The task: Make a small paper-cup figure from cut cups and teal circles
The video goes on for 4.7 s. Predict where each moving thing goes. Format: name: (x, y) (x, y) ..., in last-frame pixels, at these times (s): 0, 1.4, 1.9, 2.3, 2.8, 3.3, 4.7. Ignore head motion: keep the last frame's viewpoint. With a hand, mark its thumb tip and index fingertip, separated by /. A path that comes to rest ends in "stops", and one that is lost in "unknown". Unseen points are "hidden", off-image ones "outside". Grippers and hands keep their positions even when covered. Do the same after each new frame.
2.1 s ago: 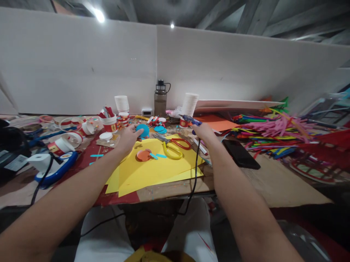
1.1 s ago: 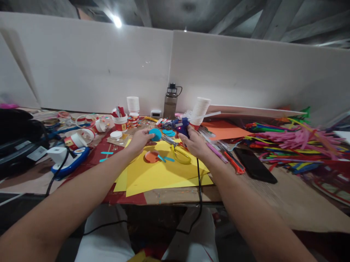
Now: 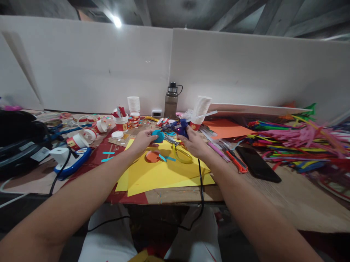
blue hot glue gun: (182, 129) (202, 126) (201, 135) (204, 141) stops
teal paper circle: (157, 136) (157, 134) (157, 134) (157, 135) (157, 135) (157, 136) (167, 144)
small teal paper strip: (171, 159) (171, 159) (171, 159) (171, 159) (168, 159) (170, 150) (170, 138)
left hand: (160, 136)/(161, 133) (162, 134)/(160, 131) (159, 134)/(159, 131) (158, 134)/(159, 133) (159, 135)/(159, 133) (160, 135)/(160, 133) (170, 145)/(171, 143)
right hand: (178, 135)/(179, 129) (199, 130)/(198, 130) (200, 135)/(206, 136) (171, 154)/(172, 153) (170, 160)/(171, 157) (175, 150)/(172, 150) (171, 139)/(176, 139)

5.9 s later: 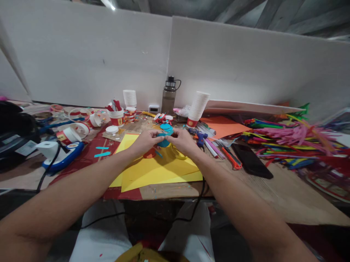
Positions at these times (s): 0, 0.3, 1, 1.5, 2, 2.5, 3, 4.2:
teal paper circle: (164, 140) (164, 140) (163, 140) (163, 140) (162, 131) (165, 131) (165, 134) (165, 128)
small teal paper strip: (164, 135) (164, 134) (163, 134) (163, 134) (164, 124) (167, 128) hidden (167, 124)
cut cup piece with orange top: (149, 154) (149, 154) (149, 154) (149, 154) (149, 154) (149, 154) (149, 154) (159, 136)
left hand: (167, 137)/(166, 139) (167, 137)/(166, 137) (166, 138)/(164, 139) (166, 138)/(165, 138) (163, 131)/(163, 126) (157, 123)/(156, 130) (147, 148)/(143, 151) (161, 134)/(156, 132)
right hand: (165, 137)/(165, 138) (165, 136)/(165, 138) (164, 138)/(164, 140) (165, 137)/(165, 139) (162, 137)/(162, 126) (162, 135)/(164, 129) (161, 139)/(163, 133) (161, 136)/(164, 129)

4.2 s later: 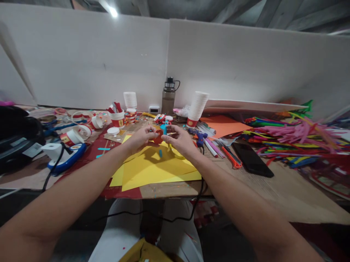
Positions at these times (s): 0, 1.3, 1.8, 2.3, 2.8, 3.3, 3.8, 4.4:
cut cup piece with orange top: (158, 136) (159, 130) (158, 129) (158, 131) (163, 131) stops
left hand: (161, 135)/(156, 133) (162, 138)/(163, 123) (161, 134)/(159, 123) (155, 123)/(156, 123) (161, 136)/(165, 125) (163, 137)/(166, 121) (163, 139)/(165, 123) (162, 141)/(163, 123)
right hand: (160, 137)/(163, 129) (166, 132)/(169, 121) (167, 131)/(170, 123) (164, 134)/(167, 127) (167, 132)/(169, 123) (164, 135)/(169, 122) (162, 137)/(166, 125) (162, 139)/(166, 124)

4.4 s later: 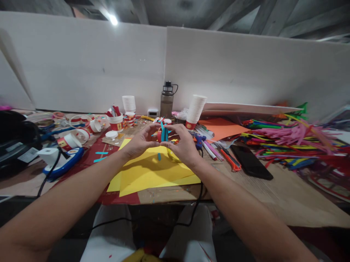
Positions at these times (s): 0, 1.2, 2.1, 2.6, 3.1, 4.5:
cut cup piece with orange top: (160, 136) (160, 140) hidden hidden hidden (163, 148)
left hand: (160, 144)/(161, 127) (164, 138)/(164, 129) (164, 140)/(167, 134) (165, 139)/(166, 134) (166, 143)/(167, 136) (163, 146)/(165, 138)
right hand: (160, 142)/(164, 127) (160, 143)/(164, 134) (165, 137)/(168, 135) (164, 138)/(168, 136) (164, 138)/(169, 138) (166, 145)/(166, 141)

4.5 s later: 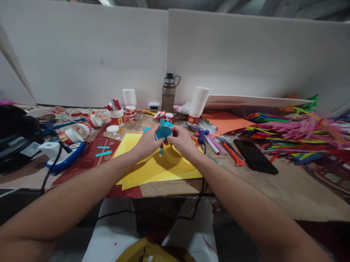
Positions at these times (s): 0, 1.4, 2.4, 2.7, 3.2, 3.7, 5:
teal paper circle: (164, 132) (158, 128) (162, 127) (161, 127) (162, 127) (164, 124) (169, 127)
small teal paper strip: (162, 124) (152, 122) (158, 118) (158, 117) (158, 118) (161, 123) (161, 132)
cut cup piece with orange top: (165, 142) (154, 137) (158, 136) (158, 136) (158, 135) (161, 132) (152, 147)
left hand: (165, 140)/(167, 132) (159, 127)/(157, 127) (156, 120)/(160, 127) (157, 121)/(161, 125) (157, 120)/(161, 126) (155, 122)/(162, 126) (153, 122)/(158, 124)
right hand: (168, 139)/(168, 135) (166, 134)/(168, 125) (166, 134)/(162, 134) (166, 134)/(162, 134) (167, 134)/(164, 135) (173, 130)/(169, 133) (175, 124)/(174, 123)

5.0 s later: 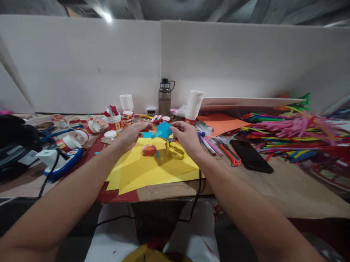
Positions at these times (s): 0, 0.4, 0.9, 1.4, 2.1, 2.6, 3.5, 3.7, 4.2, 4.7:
teal paper circle: (164, 130) (155, 131) (147, 125) (146, 123) (147, 124) (147, 125) (145, 124) (147, 126) stops
small teal paper strip: (156, 135) (149, 140) (145, 135) (145, 133) (145, 135) (145, 135) (143, 134) (145, 136) stops
yellow-handled scissors: (170, 143) (170, 143) (167, 138) (165, 129) (164, 133) (164, 134) (168, 130) (167, 130) (167, 131) (164, 134)
left hand: (149, 126)/(153, 127) (157, 132)/(158, 132) (149, 124)/(148, 123) (149, 122)/(148, 120) (151, 124)/(149, 122) (150, 124)/(147, 121) (148, 123)/(146, 120) (150, 125)/(149, 121) (151, 127)/(149, 124) (150, 127)/(149, 124)
right hand: (170, 127)/(169, 126) (167, 128)/(166, 128) (173, 147)/(173, 134) (170, 140)/(163, 123) (160, 139)/(162, 131) (160, 139)/(161, 131) (163, 136)/(165, 129) (162, 136)/(164, 132) (163, 136)/(165, 129) (159, 137)/(163, 132)

